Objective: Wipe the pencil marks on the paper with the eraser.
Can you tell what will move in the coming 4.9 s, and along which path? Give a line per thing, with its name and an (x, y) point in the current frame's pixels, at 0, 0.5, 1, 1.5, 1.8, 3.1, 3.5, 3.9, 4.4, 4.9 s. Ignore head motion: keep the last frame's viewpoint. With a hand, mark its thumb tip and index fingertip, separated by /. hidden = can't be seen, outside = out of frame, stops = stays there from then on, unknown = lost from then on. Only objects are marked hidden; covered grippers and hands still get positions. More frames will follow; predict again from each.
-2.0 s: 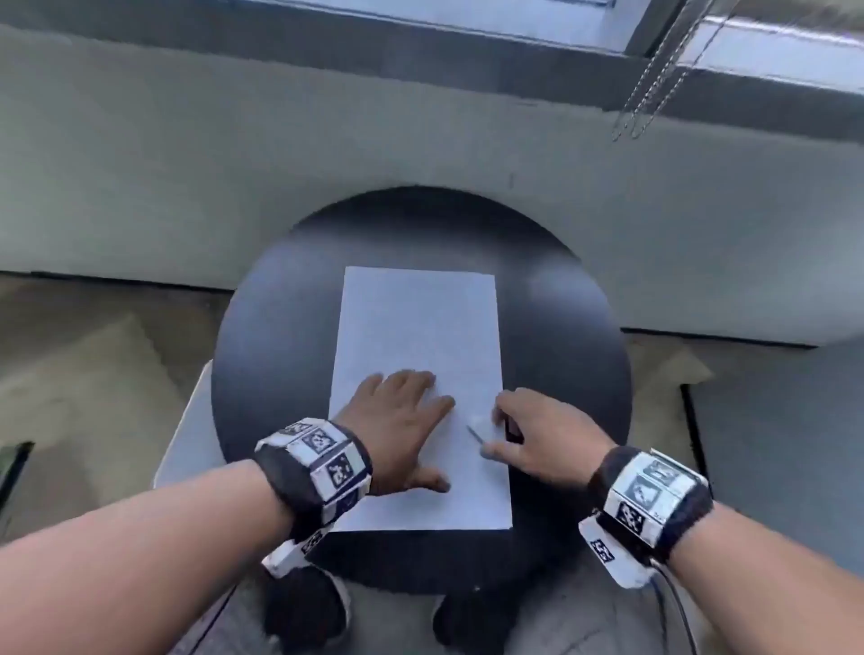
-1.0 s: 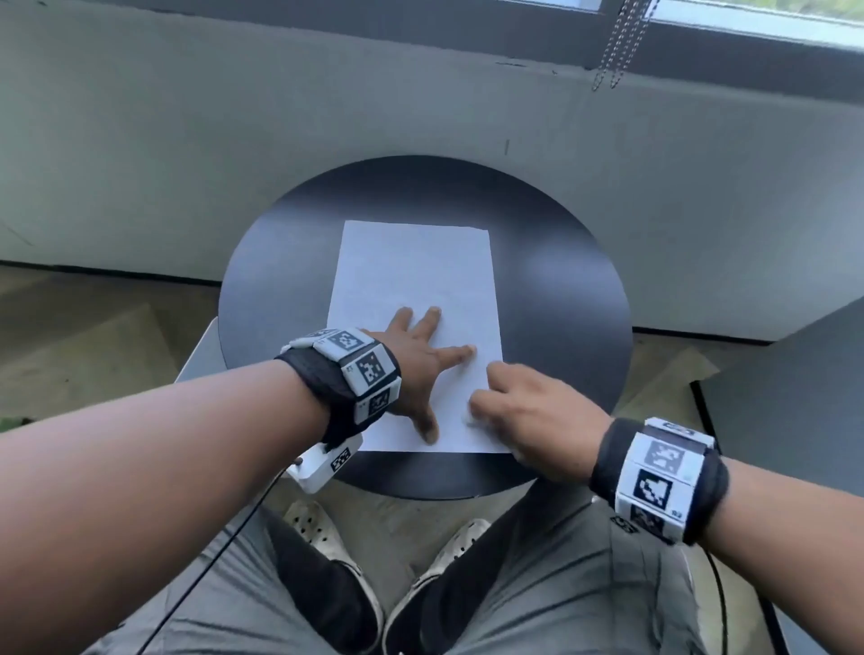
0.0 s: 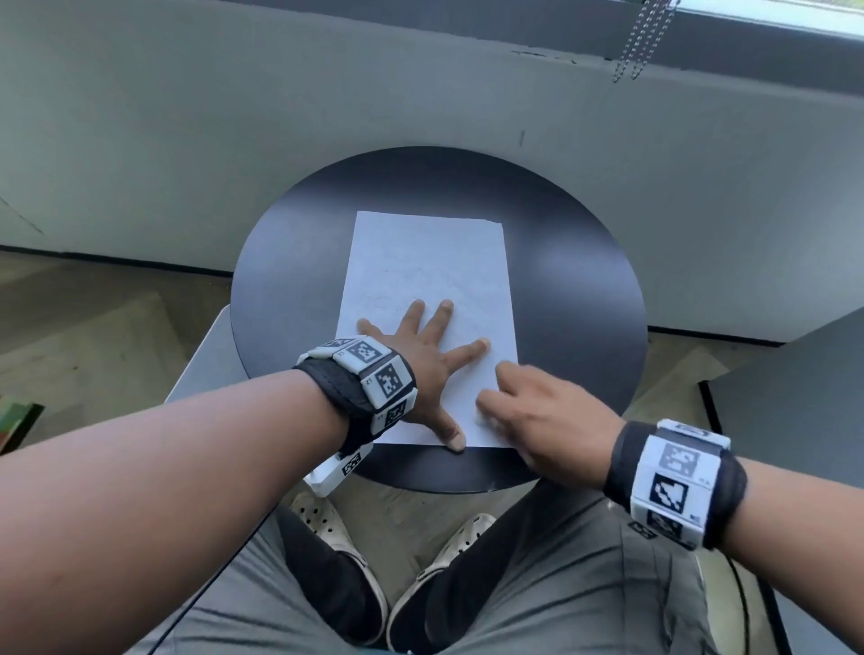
white paper sheet: (428, 323) (428, 323) (428, 323) (428, 323) (428, 323) (428, 323) (428, 323) (425, 328) (415, 328) (410, 329)
small white eraser: (495, 386) (491, 387) (482, 391) (474, 394) hidden (504, 349) (501, 350) (482, 384) (472, 406) (482, 377)
left hand: (466, 449)/(485, 337) (468, 450)/(485, 336) (467, 451)/(484, 339) (469, 451)/(471, 327) (470, 451)/(472, 327) (473, 451)/(484, 334) (472, 453)/(483, 333) (462, 439)/(466, 336) (450, 450)/(460, 335) (443, 455)/(459, 333)
right hand: (500, 428)/(501, 419) (504, 385)/(500, 372) (481, 400)/(485, 391) (491, 398)/(487, 386) (491, 441)/(482, 429) (515, 349)/(526, 348) (510, 350)/(520, 345) (493, 384)/(493, 373) (482, 408)/(493, 402) (482, 375)/(499, 373)

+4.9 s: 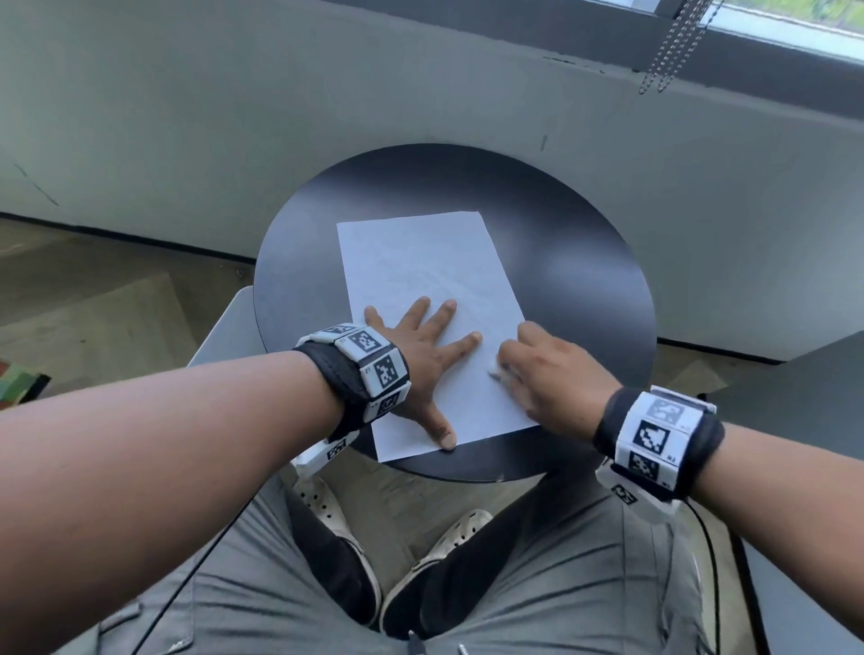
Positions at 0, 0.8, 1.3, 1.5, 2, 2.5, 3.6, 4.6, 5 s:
small white eraser: (497, 373) (491, 372) (488, 371) (489, 364) (492, 346) hidden hidden (449, 371) (468, 350)
left hand: (455, 445)/(475, 329) (454, 448)/(474, 328) (456, 448)/(474, 327) (456, 448)/(474, 327) (455, 448)/(473, 325) (455, 448)/(475, 328) (427, 442)/(442, 327) stops
right hand: (497, 370)/(513, 369) (479, 401)/(485, 395) (489, 377)/(493, 368) (481, 415)/(472, 403) (502, 350)/(504, 342) (477, 415)/(475, 405) (444, 400)/(447, 395) (465, 372)/(456, 362) (483, 348)/(485, 344)

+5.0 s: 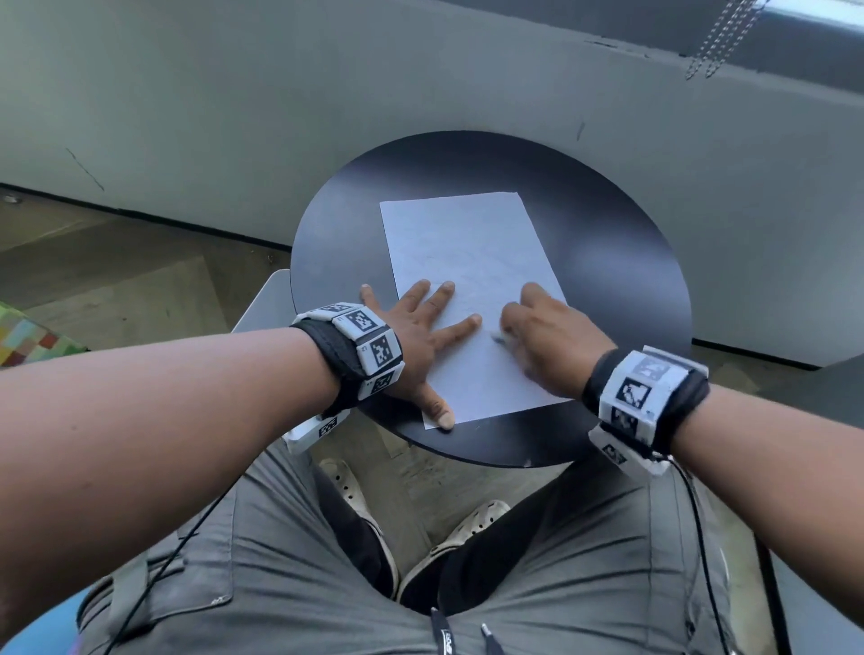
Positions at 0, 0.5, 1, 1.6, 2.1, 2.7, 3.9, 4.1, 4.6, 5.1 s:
white paper sheet: (478, 296) (478, 296) (478, 296) (478, 296) (492, 311) (501, 315) (501, 318) (500, 321) (501, 316) (504, 306)
small white eraser: (499, 336) (505, 341) (510, 345) (511, 353) (512, 359) hidden (476, 311) (446, 360) (473, 310) (478, 319)
left hand: (456, 425)/(475, 312) (457, 428)/(479, 315) (458, 428)/(479, 314) (456, 427)/(476, 316) (450, 404)/(427, 295) (444, 424)/(441, 301) (441, 424)/(442, 301) (440, 421)/(442, 300) (449, 421)/(450, 301) (448, 421)/(450, 301)
right hand: (514, 335)/(517, 331) (491, 418)/(485, 411) (522, 341)/(529, 338) (487, 383)/(496, 378) (521, 360)/(527, 353) (479, 356)/(470, 352) (481, 309)/(491, 306) (466, 370)/(462, 361) (473, 305)/(486, 303) (463, 342)/(460, 336)

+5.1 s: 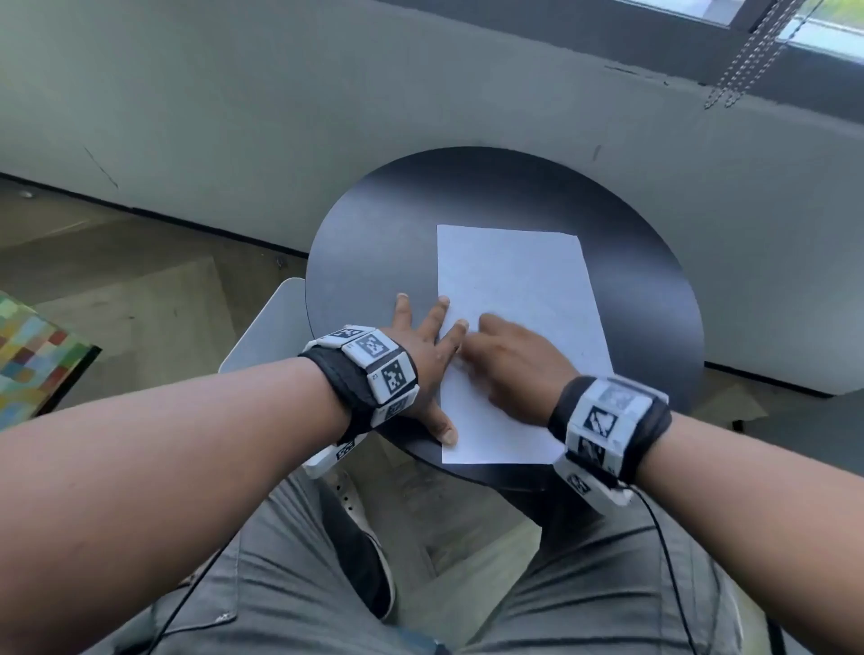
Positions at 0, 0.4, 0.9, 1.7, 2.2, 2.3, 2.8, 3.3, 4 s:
small white eraser: (489, 339) (493, 346) (498, 356) (501, 352) (503, 349) (510, 344) (519, 345) (528, 346) hidden
left hand: (457, 443)/(462, 320) (459, 447)/(475, 327) (458, 448)/(477, 325) (487, 429)/(487, 322) (486, 429)/(487, 322) (485, 430)/(489, 321) (485, 433)/(499, 326) (485, 435)/(505, 328) (483, 439)/(497, 331)
right hand: (474, 363)/(470, 356) (496, 398)/(485, 392) (527, 366)/(513, 354) (530, 416)/(505, 403) (528, 351)/(514, 342) (538, 346)/(524, 338) (530, 417)/(508, 407) (557, 352)/(539, 343) (541, 379)/(523, 372)

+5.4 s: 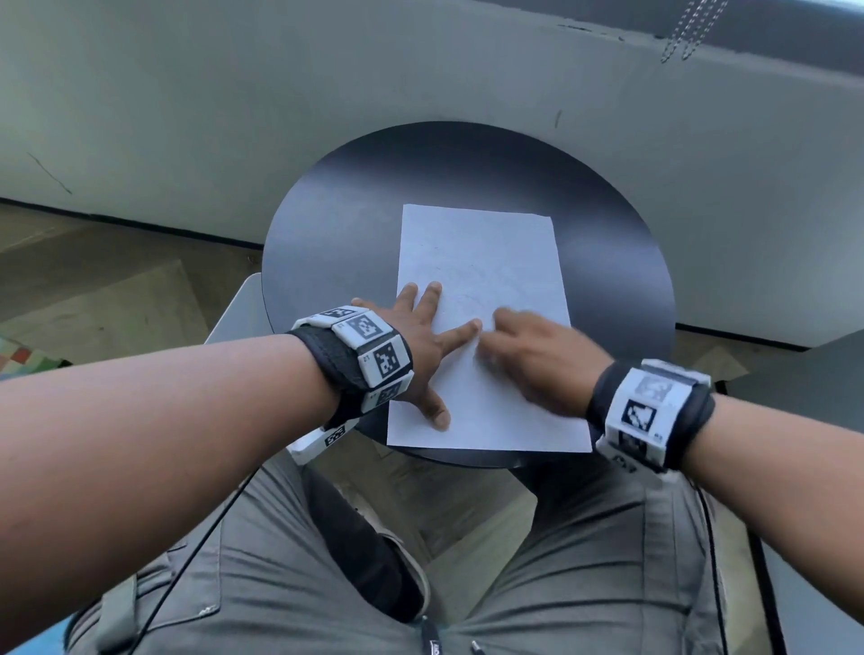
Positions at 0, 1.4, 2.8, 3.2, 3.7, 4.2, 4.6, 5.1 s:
white paper sheet: (481, 320) (483, 320) (480, 322) (464, 321) (464, 322) (465, 323) (461, 325) (452, 339)
small white eraser: hidden hidden hidden (532, 337) (508, 349) (524, 343) (556, 326) (534, 353)
left hand: (451, 425)/(476, 314) (452, 424)/(485, 317) (490, 424)/(498, 322) (484, 425)/(496, 309) (482, 426)/(495, 311) (481, 428)/(494, 311) (472, 431)/(493, 315) (522, 416)/(509, 313)
right hand: (520, 369)/(494, 358) (529, 378)/(508, 367) (516, 363)/(514, 355) (530, 335)/(533, 331) (513, 350)/(516, 347) (529, 343)/(534, 337) (553, 322)/(564, 323) (531, 350)/(542, 348)

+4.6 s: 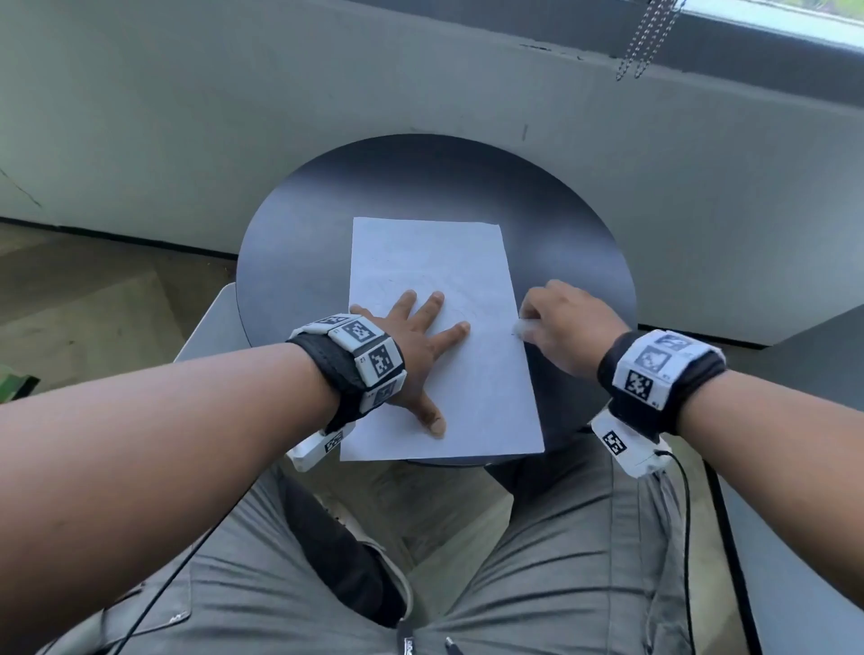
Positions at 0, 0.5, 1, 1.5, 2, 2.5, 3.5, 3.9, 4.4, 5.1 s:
white paper sheet: (433, 330) (425, 343) (424, 343) (423, 342) (424, 344) (424, 343) (424, 350) stops
small white eraser: (524, 328) (503, 355) (501, 342) (499, 331) (494, 350) (494, 334) hidden hidden (500, 310) hidden
left hand: (445, 431)/(464, 320) (492, 416)/(480, 317) (483, 427)/(479, 318) (482, 429)/(480, 315) (482, 429)/(477, 314) (471, 411)/(470, 306) (479, 415)/(466, 305) (476, 416)/(467, 305) (476, 417)/(474, 306) (476, 416)/(467, 302)
right hand: (521, 325)/(532, 325) (500, 352)/(511, 349) (490, 401)/(495, 392) (500, 329)/(502, 324) (493, 351)/(490, 346) (486, 334)/(495, 328) (477, 349)/(484, 341) (483, 343)/(489, 336) (492, 316)/(497, 311) (488, 375)/(480, 370)

